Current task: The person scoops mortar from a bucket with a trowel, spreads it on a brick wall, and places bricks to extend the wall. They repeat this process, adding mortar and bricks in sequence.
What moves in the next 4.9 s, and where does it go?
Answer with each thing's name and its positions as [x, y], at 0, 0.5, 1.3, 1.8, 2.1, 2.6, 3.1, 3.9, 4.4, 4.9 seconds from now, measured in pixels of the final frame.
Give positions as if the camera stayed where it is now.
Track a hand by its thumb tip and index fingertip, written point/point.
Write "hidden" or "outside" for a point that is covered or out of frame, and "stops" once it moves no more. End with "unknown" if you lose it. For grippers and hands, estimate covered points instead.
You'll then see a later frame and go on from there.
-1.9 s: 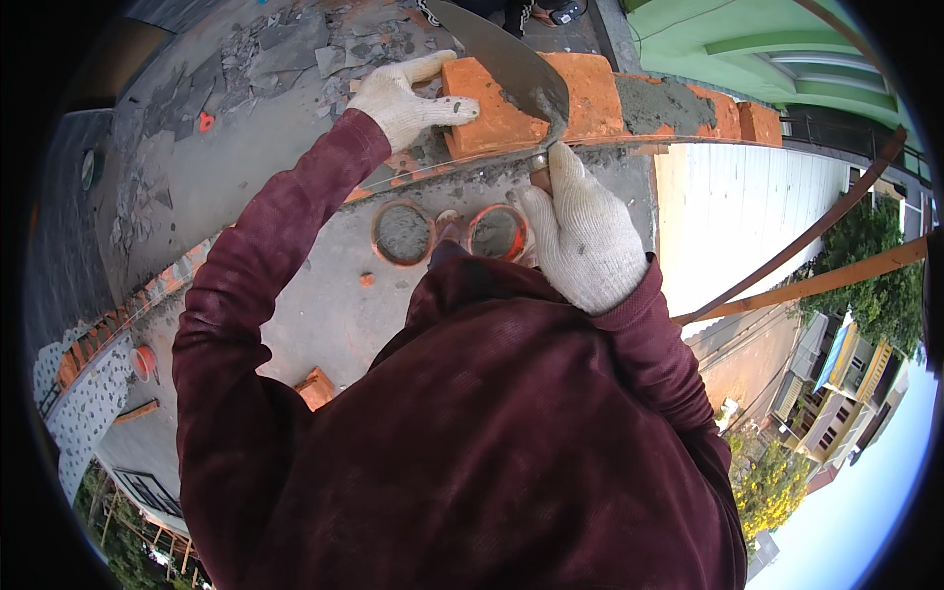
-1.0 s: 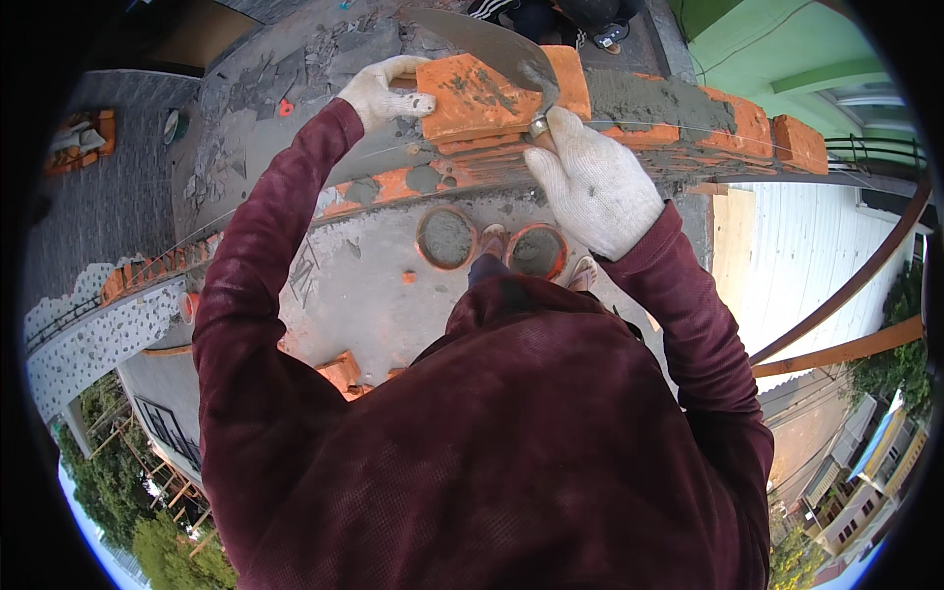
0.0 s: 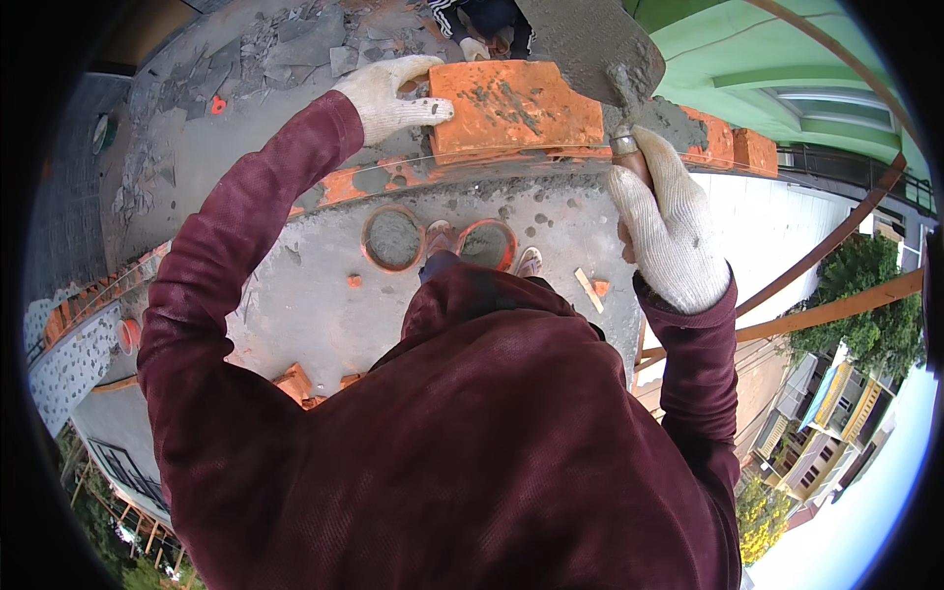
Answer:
steel trowel with wooden handle: [602, 56] [562, 60] [571, 262] [537, 246] [521, 238] [499, 228] [489, 255] [603, 309] [615, 209] [583, 148]
left hand: [451, 111]/[435, 64] [431, 118]/[427, 66] [471, 337]/[461, 320] [536, 371]/[506, 361] [532, 375]/[515, 368] [540, 379]/[525, 372] [548, 375]/[533, 369] [537, 360]/[522, 358] [515, 366]/[504, 368] [516, 366]/[501, 363]
right hand: [616, 175]/[628, 141] [563, 183]/[582, 142] [600, 293]/[599, 283] [532, 246]/[530, 243] [513, 226]/[515, 224] [518, 236]/[518, 228] [515, 265]/[514, 261] [664, 294]/[648, 290] [637, 238]/[643, 218] [617, 199]/[622, 183]

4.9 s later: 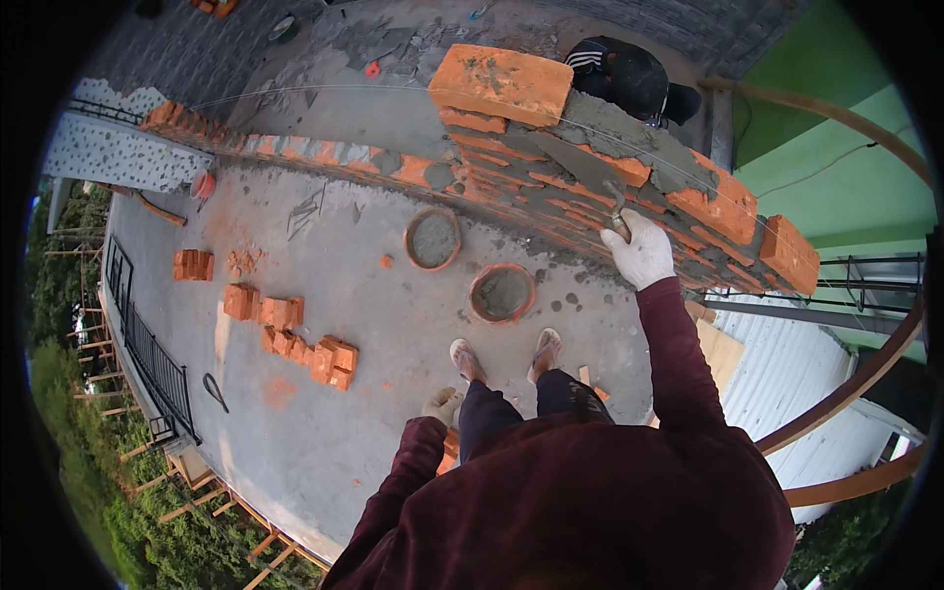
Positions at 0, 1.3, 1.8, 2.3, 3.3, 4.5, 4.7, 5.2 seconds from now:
steel trowel with wooden handle: [587, 173] [519, 308] [505, 353] [610, 220] [679, 244] [528, 331] [566, 273] [576, 232]
red-orange mortar bucket: [501, 294] [504, 296] [453, 340] [396, 401] [454, 323] [477, 316] [461, 337] [428, 390]
left hand: [460, 394]/[452, 388] [499, 320]/[500, 312] [425, 379]/[419, 368] [384, 444]/[372, 431] [419, 369]/[410, 355] [434, 340]/[435, 351] [426, 359]/[429, 371] [388, 416]/[393, 425]
right hand: [607, 235]/[621, 226] [544, 324]/[547, 319] [553, 384]/[551, 377] [664, 277]/[673, 274] [688, 297]/[699, 279] [582, 351]/[583, 342] [597, 274]/[599, 287] [590, 267]/[596, 253]

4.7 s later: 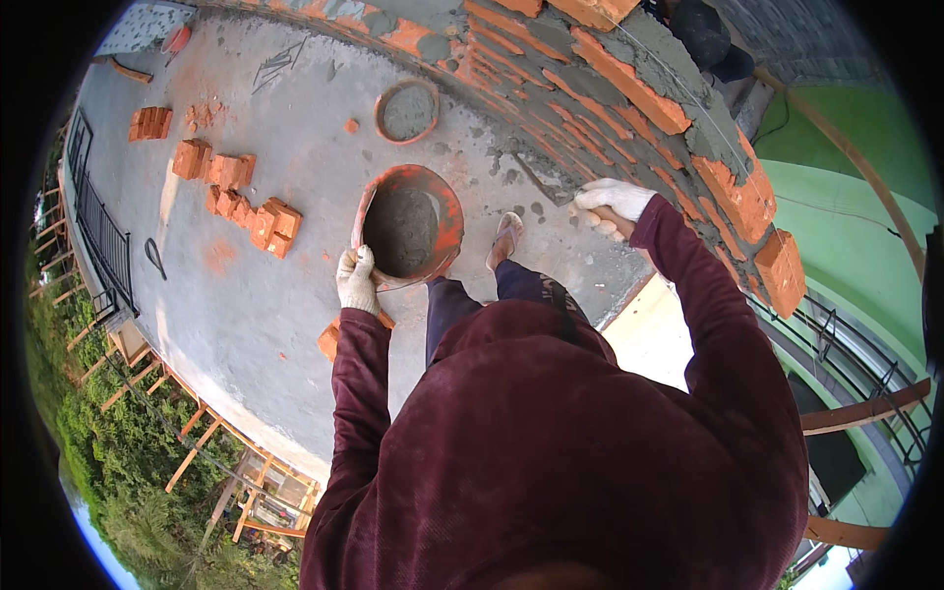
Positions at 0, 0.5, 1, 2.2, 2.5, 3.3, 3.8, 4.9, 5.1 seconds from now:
steel trowel with wooden handle: [546, 186] [564, 144] [601, 142] [490, 235] [526, 264] [665, 211] [714, 250] [576, 224] [563, 233]
red-orange mortar bucket: [407, 226] [359, 280] [408, 221] [504, 247] [525, 235] [437, 250] [487, 237] [545, 251] [559, 255]
left hand: [363, 244]/[364, 259] [314, 304]/[317, 314] [344, 240]/[343, 248] [464, 199]/[448, 213] [478, 208]/[469, 223] [390, 249]/[389, 266] [424, 234]/[419, 250] [506, 211]/[484, 230] [528, 215]/[508, 227]
right hand: [582, 200]/[578, 213] [568, 184]/[579, 172] [603, 184]/[617, 179] [521, 280]/[528, 264] [564, 316]/[567, 303] [663, 254]/[678, 250] [705, 293]/[712, 293] [613, 270]/[619, 257] [595, 271]/[602, 254]

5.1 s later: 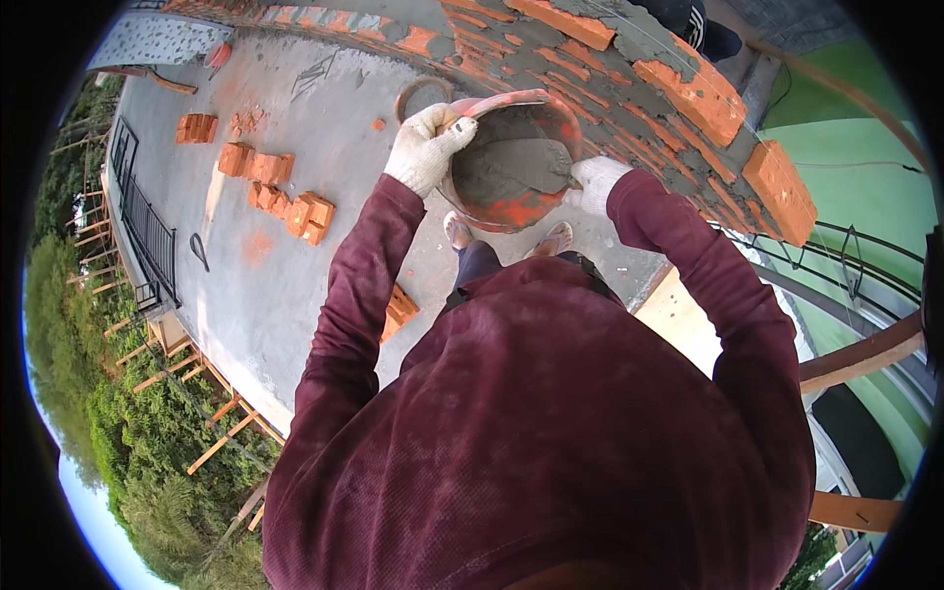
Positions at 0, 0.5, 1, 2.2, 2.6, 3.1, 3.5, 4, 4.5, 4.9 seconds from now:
steel trowel with wooden handle: [534, 165] [515, 211] [657, 115] [583, 100] [671, 107] [434, 115] [421, 111] [402, 139] [478, 31] [482, 39]
red-orange mortar bucket: [509, 161] [495, 175] [427, 218] [478, 175] [453, 162] [407, 110] [390, 103] [386, 109] [352, 142] [340, 143]
left hand: [472, 124]/[459, 138] [446, 158]/[442, 175] [383, 219]/[383, 235] [421, 157]/[416, 174] [411, 142]/[402, 156] [379, 81]/[374, 92] [366, 72]/[364, 78] [356, 91]/[353, 102] [321, 138]/[319, 149] [307, 143]/[300, 155]
right hand: [568, 198]/[579, 187] [569, 244]/[575, 237] [705, 160]/[696, 173] [593, 148]/[607, 139] [667, 167]/[683, 160] [474, 150]/[481, 139] [444, 132]/[467, 128] [436, 171]/[448, 164] [500, 31]/[504, 55] [486, 77]/[502, 67]

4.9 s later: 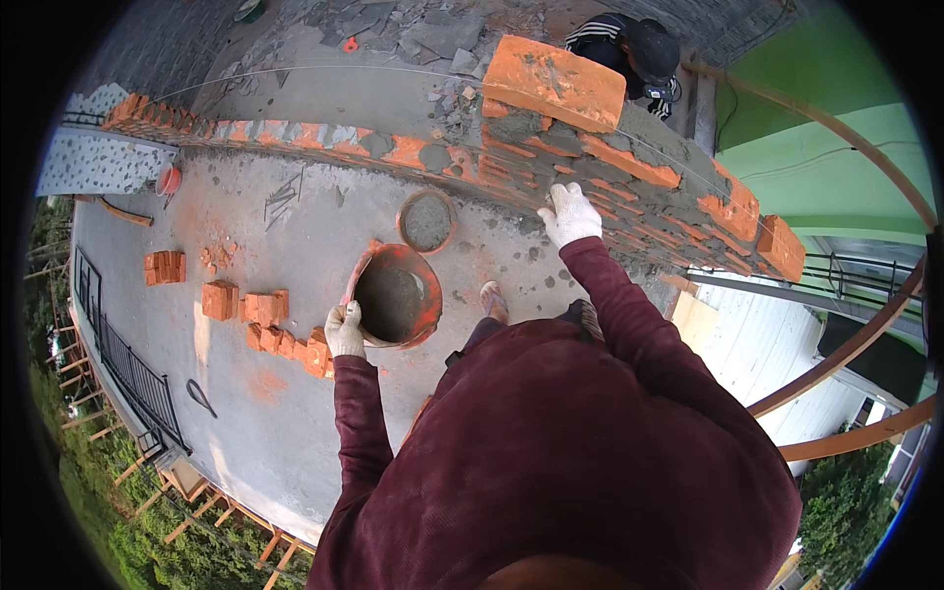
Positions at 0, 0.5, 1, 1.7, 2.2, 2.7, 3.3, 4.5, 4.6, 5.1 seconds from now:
steel trowel with wooden handle: [534, 170] [579, 172] [626, 229] [492, 275] [587, 267] [584, 181] [654, 190] [642, 207] [665, 226] [524, 238]
red-orange mortar bucket: [392, 295] [421, 280] [469, 257] [500, 248] [454, 277] [402, 290] [440, 266] [442, 282] [449, 279] [518, 266]
left hand: [353, 300]/[350, 315] [372, 278]/[369, 291] [425, 242]/[419, 259] [457, 223]/[451, 237] [407, 277]/[408, 291] [362, 288]/[361, 305] [389, 263]/[388, 278] [394, 272]/[389, 287] [401, 269]/[395, 285] [488, 243]/[466, 245]
right hand: [548, 212]/[560, 199] [588, 206]/[602, 201] [628, 273]/[642, 266] [541, 303]/[543, 293] [629, 269]/[623, 272] [603, 231]/[618, 219] [650, 243]/[666, 240] [641, 236]/[654, 239] [660, 260]/[673, 261] [562, 284]/[561, 269]

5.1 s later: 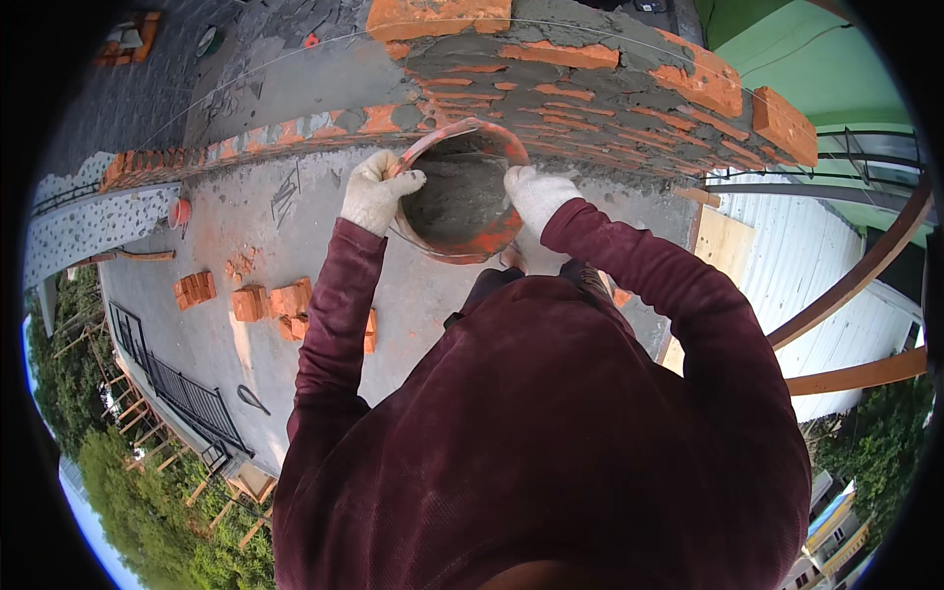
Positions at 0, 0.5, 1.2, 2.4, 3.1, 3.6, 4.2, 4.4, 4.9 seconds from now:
steel trowel with wooden handle: [472, 165] [562, 165] [593, 195] [660, 26] [664, 95] [557, 87] [559, 174] [543, 139] [624, 178]
red-orange mortar bucket: [459, 192] [526, 190] [560, 170] [532, 171] [447, 179] [428, 188] [485, 173] [529, 175] [589, 196]
left hand: [420, 177]/[399, 185] [492, 153]/[470, 155] [491, 168]/[481, 189] [492, 168]/[477, 184] [407, 166]/[392, 178] [384, 174]/[372, 190] [427, 148]/[409, 167] [478, 133]/[450, 143] [573, 156]/[553, 142]
right hand: [526, 202]/[523, 187] [613, 210]/[606, 194] [664, 235]/[647, 219] [721, 92]/[717, 70] [675, 150]/[650, 149] [563, 147]/[572, 141] [621, 230]/[623, 205] [596, 199]/[596, 181] [659, 235]/[655, 220]

